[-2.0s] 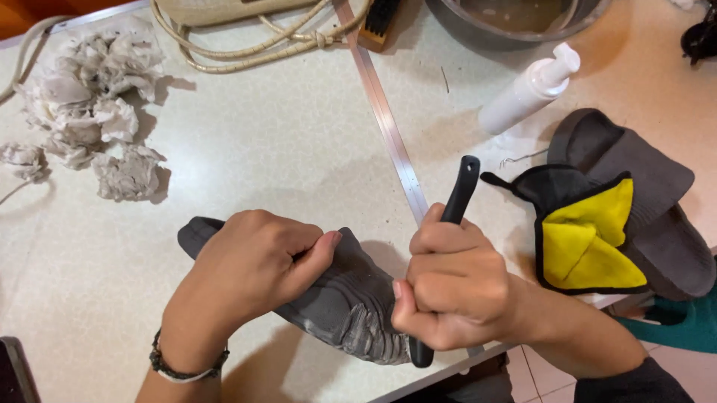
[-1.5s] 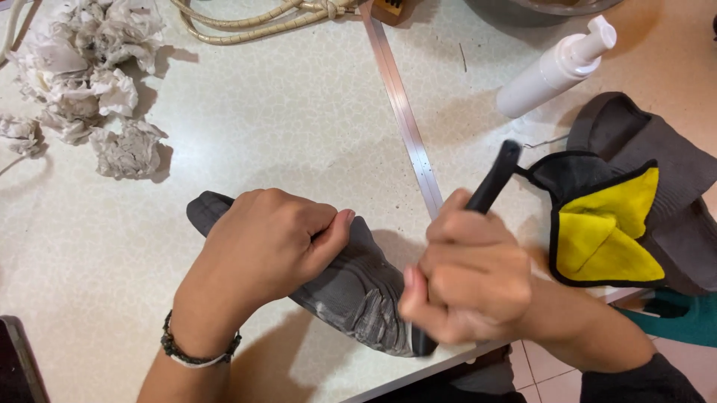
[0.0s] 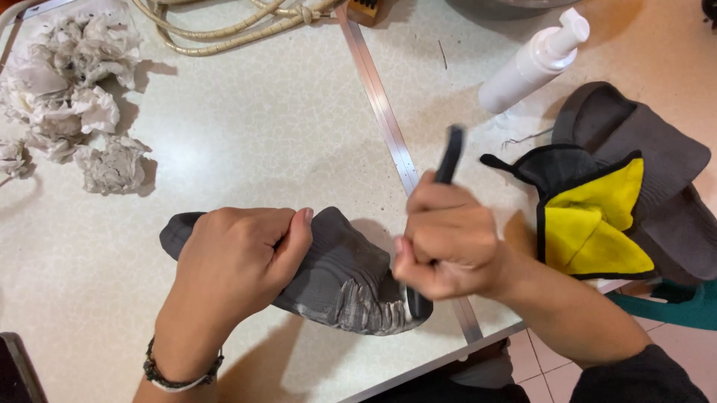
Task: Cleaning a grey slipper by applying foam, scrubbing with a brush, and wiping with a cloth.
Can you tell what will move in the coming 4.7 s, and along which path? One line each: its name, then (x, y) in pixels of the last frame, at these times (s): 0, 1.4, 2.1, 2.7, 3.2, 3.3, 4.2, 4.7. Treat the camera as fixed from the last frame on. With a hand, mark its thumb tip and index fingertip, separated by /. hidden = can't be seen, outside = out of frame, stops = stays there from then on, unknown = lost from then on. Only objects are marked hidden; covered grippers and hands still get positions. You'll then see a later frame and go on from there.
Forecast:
black long-handled scrub brush: (434, 224) (462, 210) (454, 239) (474, 217) (470, 209) (483, 208) (456, 230) (466, 223)
left hand: (305, 216)/(262, 258) (302, 214)/(260, 263) (302, 213)/(264, 260) (299, 208)/(260, 258) (299, 206)/(262, 252) stops
right hand: (402, 237)/(427, 265) (420, 219)/(457, 252) (425, 259)/(444, 287) (438, 231)/(466, 264) (439, 222)/(454, 255) (443, 220)/(473, 251) (424, 249)/(446, 273) (436, 243)/(458, 265)

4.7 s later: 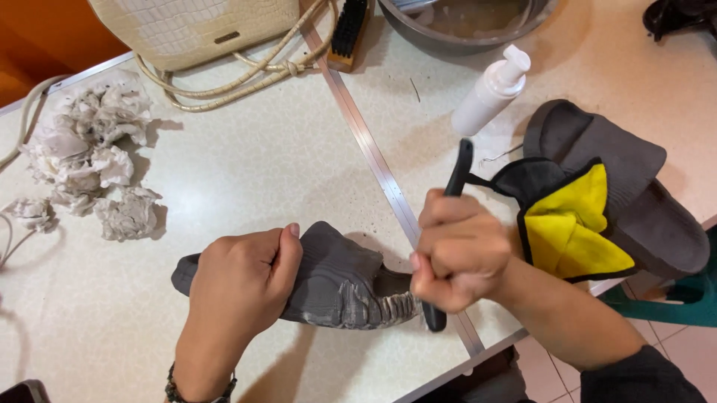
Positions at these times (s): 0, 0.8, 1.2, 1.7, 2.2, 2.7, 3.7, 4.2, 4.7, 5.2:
black long-handled scrub brush: (447, 235) (432, 246) (433, 201) (414, 188) (397, 198) (388, 191) (370, 211) (344, 239) (351, 259) (407, 223)
left hand: (293, 231)/(260, 279) (292, 232)/(264, 279) (294, 230)/(264, 276) (301, 226)/(294, 273) (297, 224)/(294, 271) (293, 222)/(294, 268) (299, 221)/(278, 267) (301, 220)/(278, 265) (299, 221)/(276, 268) (293, 221)/(293, 264)
right hand: (422, 255)/(444, 274) (398, 263)/(437, 283) (395, 207)/(426, 237) (373, 202)/(406, 236) (352, 211)/(393, 244) (340, 217)/(382, 246) (315, 230)/(359, 266) (294, 266)/(330, 298) (304, 291)/(357, 307) (369, 243)/(402, 273)

